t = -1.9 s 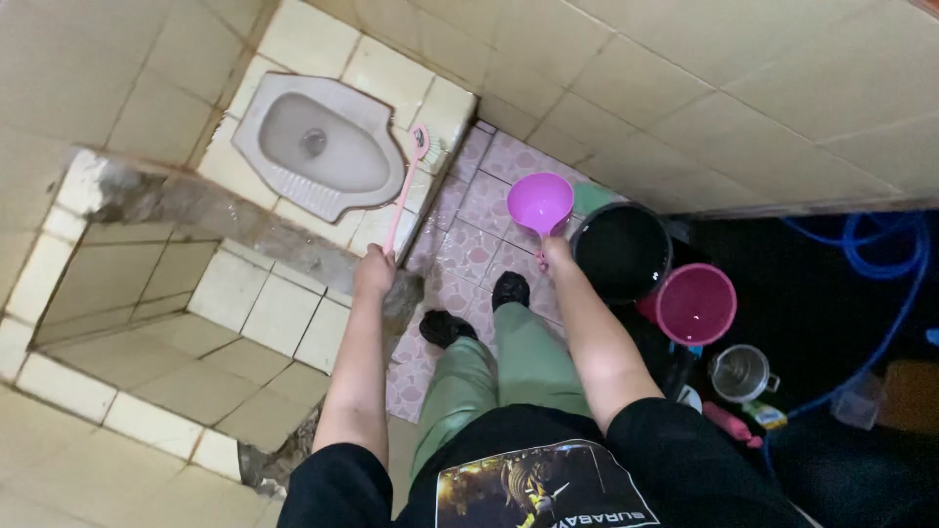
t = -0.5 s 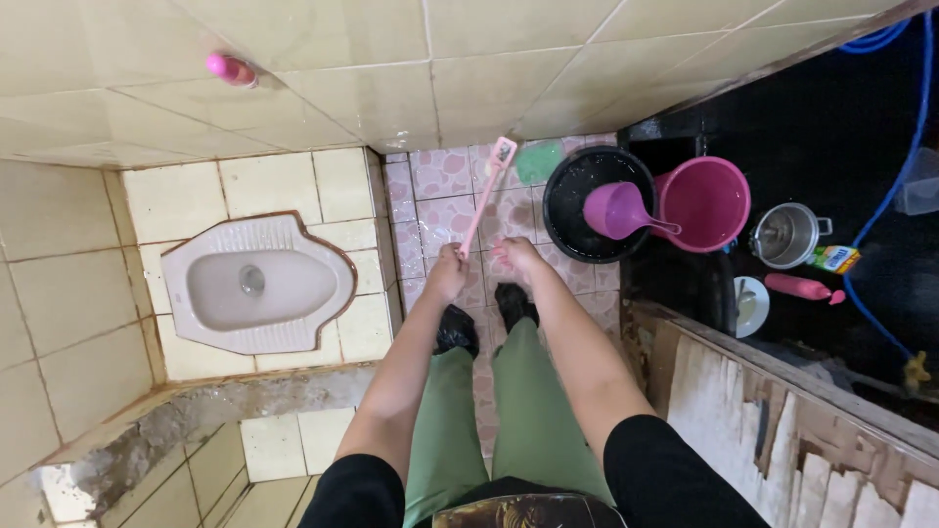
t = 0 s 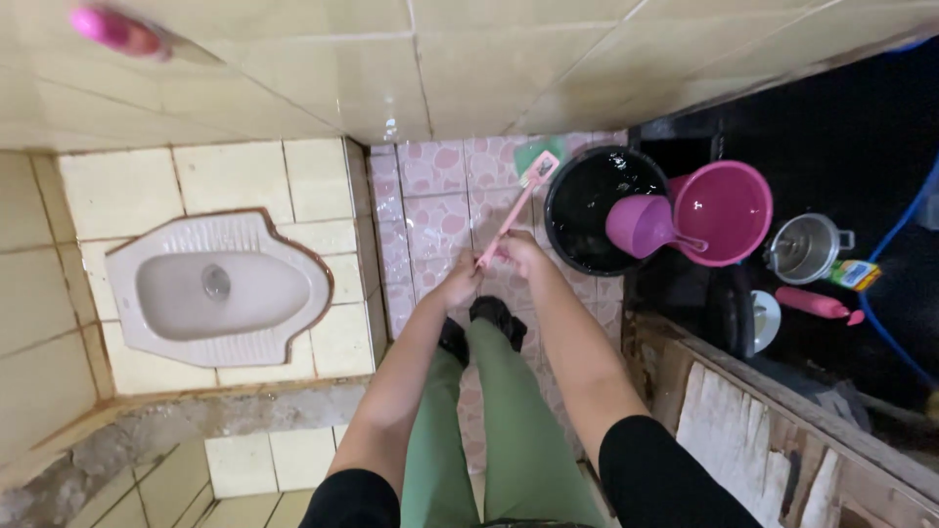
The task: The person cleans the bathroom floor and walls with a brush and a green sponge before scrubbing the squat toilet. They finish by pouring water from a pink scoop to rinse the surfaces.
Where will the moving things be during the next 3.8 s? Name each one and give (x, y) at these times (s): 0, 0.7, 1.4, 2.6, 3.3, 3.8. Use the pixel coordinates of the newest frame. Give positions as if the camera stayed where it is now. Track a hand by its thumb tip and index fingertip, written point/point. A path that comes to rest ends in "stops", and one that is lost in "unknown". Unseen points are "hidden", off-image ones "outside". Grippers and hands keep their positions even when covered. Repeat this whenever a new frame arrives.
pink long-handled brush: (518, 208) (528, 203) (494, 201) (495, 195) (379, 208) (352, 214)
green sponge: (534, 155) (534, 155) (496, 150) (469, 166) (434, 175) (434, 175)
left hand: (485, 268)/(482, 256) (444, 236)/(440, 220) (437, 237)/(429, 220) (429, 240)/(419, 225) (358, 275)/(342, 262) (323, 314)/(312, 306)
right hand: (495, 238)/(492, 233) (523, 229)/(518, 222) (493, 222)/(489, 216) (513, 228)/(508, 218) (442, 250)/(429, 228) (397, 233)/(388, 219)

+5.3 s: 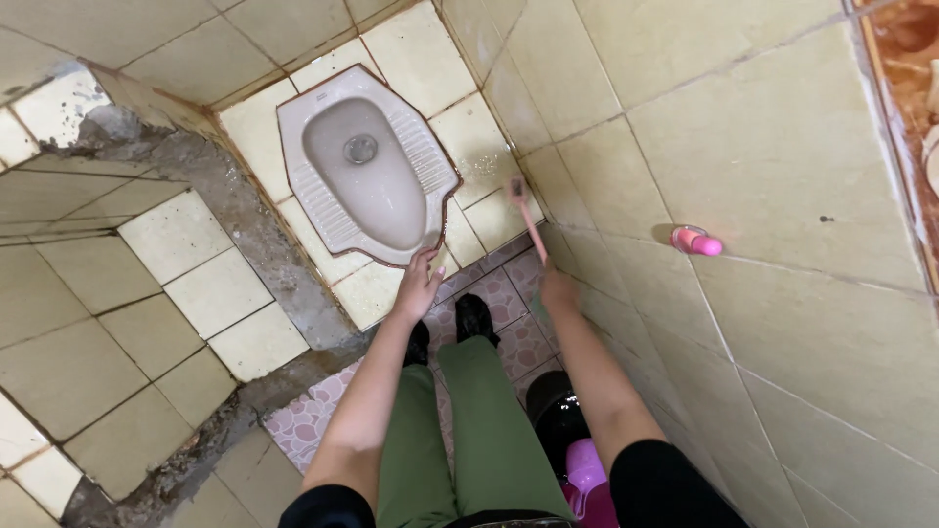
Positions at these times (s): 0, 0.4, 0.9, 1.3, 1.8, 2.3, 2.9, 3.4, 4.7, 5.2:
pink long-handled brush: (531, 226) (497, 229) (506, 179) (513, 199) (507, 182) (500, 157) (511, 184) (496, 177) (478, 157) (475, 156)
left hand: (441, 269)/(433, 253) (453, 250)/(443, 234) (447, 242)/(437, 232) (453, 232)/(445, 223) (456, 224)/(449, 215) (454, 238)/(446, 228) (465, 230)/(459, 220) (446, 228)/(440, 218) (435, 220)/(428, 212) (448, 212)/(442, 203)
right hand: (542, 275)/(547, 256) (526, 282)/(520, 263) (530, 228)/(525, 211) (534, 261)/(530, 239) (533, 236)/(527, 217) (528, 207)/(523, 192) (527, 228)/(525, 213) (521, 228)/(517, 210) (508, 214)/(500, 194) (505, 205)/(496, 186)

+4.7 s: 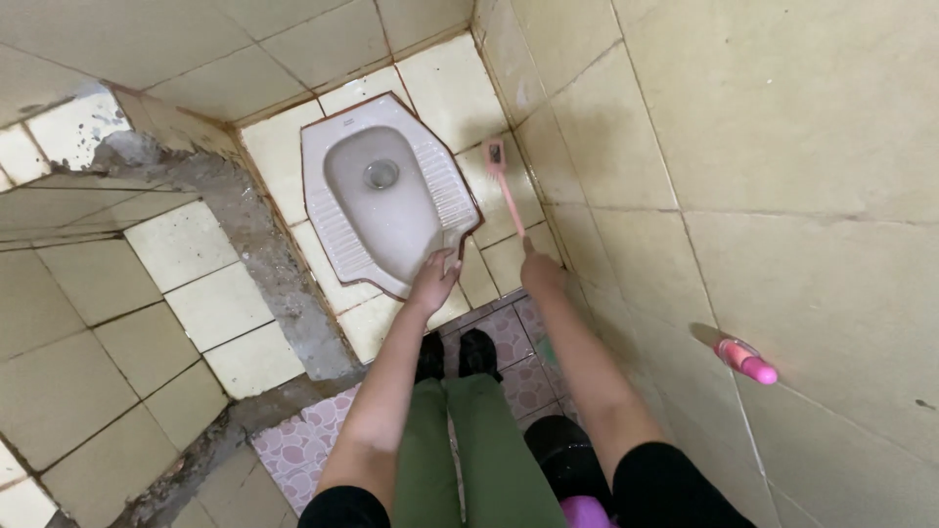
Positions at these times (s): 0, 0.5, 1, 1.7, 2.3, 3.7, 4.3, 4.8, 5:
pink long-handled brush: (509, 197) (508, 198) (510, 251) (507, 252) (487, 189) (500, 191) (534, 233) (527, 187) (545, 241)
left hand: (459, 263)/(451, 251) (473, 256)/(467, 243) (464, 266)/(459, 256) (460, 269)/(455, 259) (451, 268)/(447, 253) (449, 269)/(449, 254) (480, 239)/(477, 226) (465, 240)/(460, 228) (475, 237)/(470, 227)
right hand: (534, 261)/(528, 237) (534, 254)/(526, 230) (546, 308)/(538, 292) (530, 321)/(529, 295) (519, 252)/(508, 228) (518, 248)/(516, 225) (550, 297)/(548, 277) (552, 253)/(546, 229) (562, 297)/(563, 284)

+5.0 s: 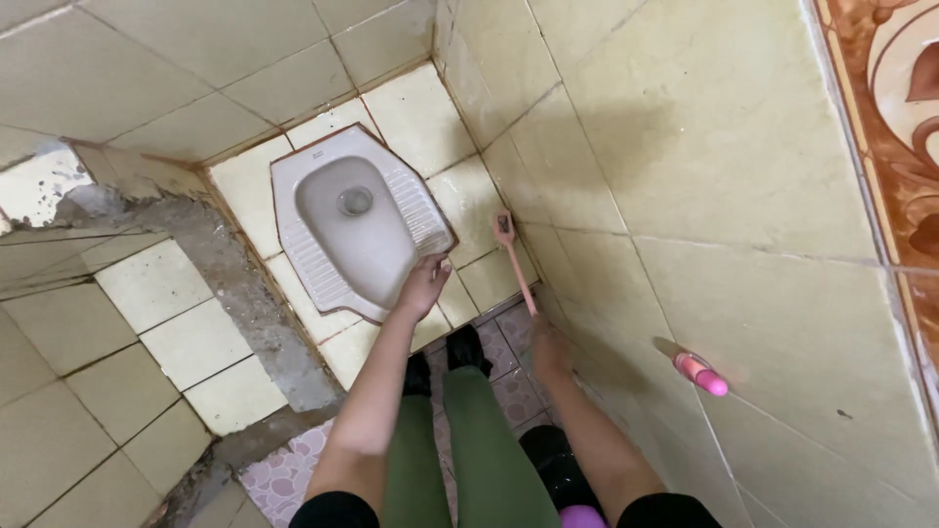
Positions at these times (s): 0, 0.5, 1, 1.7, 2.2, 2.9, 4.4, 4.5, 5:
pink long-handled brush: (518, 268) (490, 197) (483, 257) (491, 254) (461, 200) (434, 165) (406, 161) (405, 161) (460, 197)
left hand: (448, 267)/(443, 257) (438, 270)/(434, 260) (436, 270)/(431, 258) (428, 268)/(424, 257) (420, 275)/(416, 265) (407, 280)/(403, 268) (417, 265)/(413, 253) (412, 269)/(409, 257) (431, 260)/(428, 246)
right hand: (535, 324)/(536, 310) (515, 248)/(508, 229) (515, 322)/(508, 298) (526, 320)/(519, 294) (505, 257)/(493, 234) (482, 215)/(465, 194) (464, 209)/(442, 188) (461, 209)/(439, 189) (502, 257)/(492, 233)

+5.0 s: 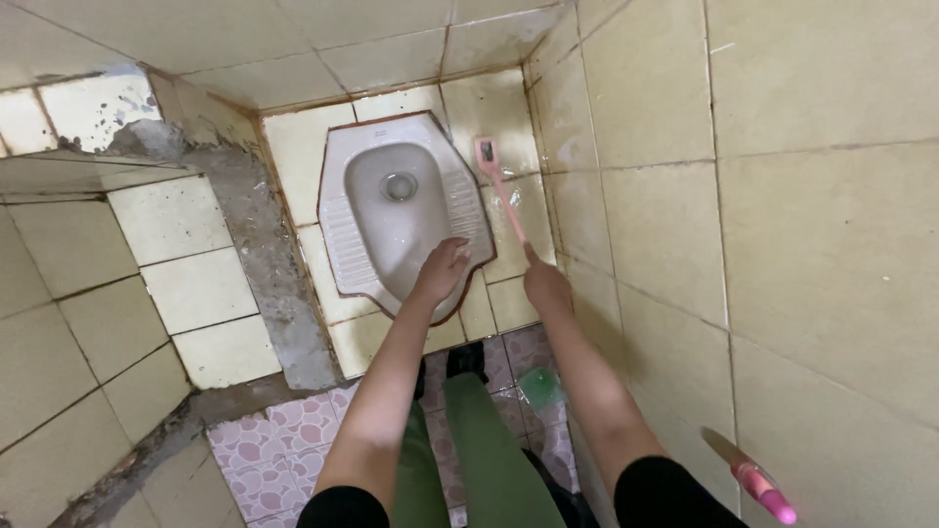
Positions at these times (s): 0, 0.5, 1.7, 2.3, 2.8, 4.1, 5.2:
pink long-handled brush: (506, 199) (515, 213) (544, 135) (528, 131) (521, 147) (528, 215) (539, 226)
left hand: (467, 255)/(466, 241) (458, 253)/(456, 239) (481, 261)/(480, 246) (442, 242)/(440, 229) (434, 243)/(432, 228) (463, 263)/(461, 250) (488, 267)/(485, 255)
right hand: (532, 270)/(527, 243) (536, 286)/(534, 255) (561, 194)/(557, 172) (547, 192)/(542, 166) (543, 215)/(536, 187) (538, 283)/(538, 257) (534, 299)/(537, 274)

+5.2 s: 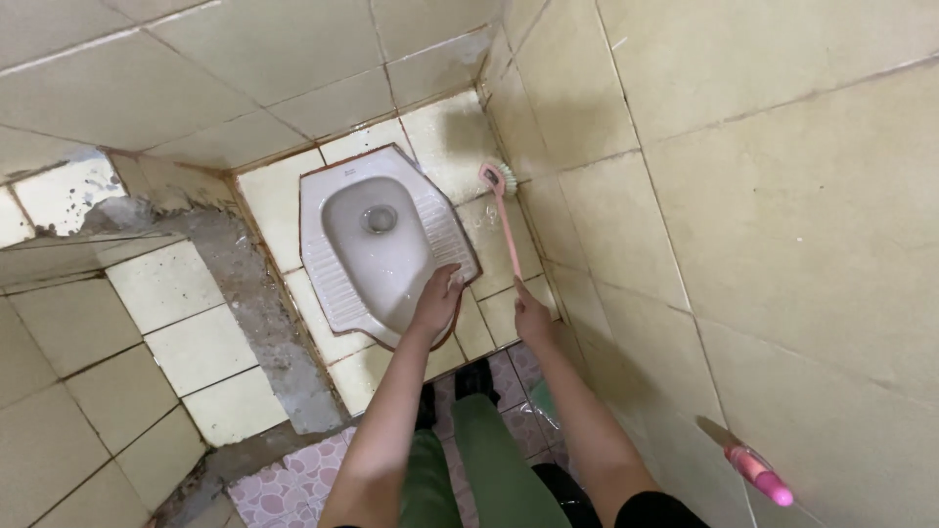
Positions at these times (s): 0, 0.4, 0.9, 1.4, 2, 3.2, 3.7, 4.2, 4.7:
pink long-handled brush: (508, 229) (483, 166) (497, 218) (489, 193) (503, 210) (511, 267) (523, 323) (488, 354) (469, 313)
left hand: (460, 280)/(457, 268) (436, 285)/(433, 271) (450, 271)/(449, 256) (441, 283)/(441, 270) (440, 290)/(440, 278) (433, 348)/(434, 335) (443, 359)/(443, 344) (424, 373)/(424, 358) (407, 383)/(409, 368)
right hand: (517, 302)/(516, 276) (500, 240)/(497, 217) (507, 289)/(507, 264) (502, 266)/(501, 243) (511, 275)/(511, 251) (519, 328)/(517, 312) (525, 377)/(525, 356) (493, 415)/(498, 384) (487, 377)/(491, 352)

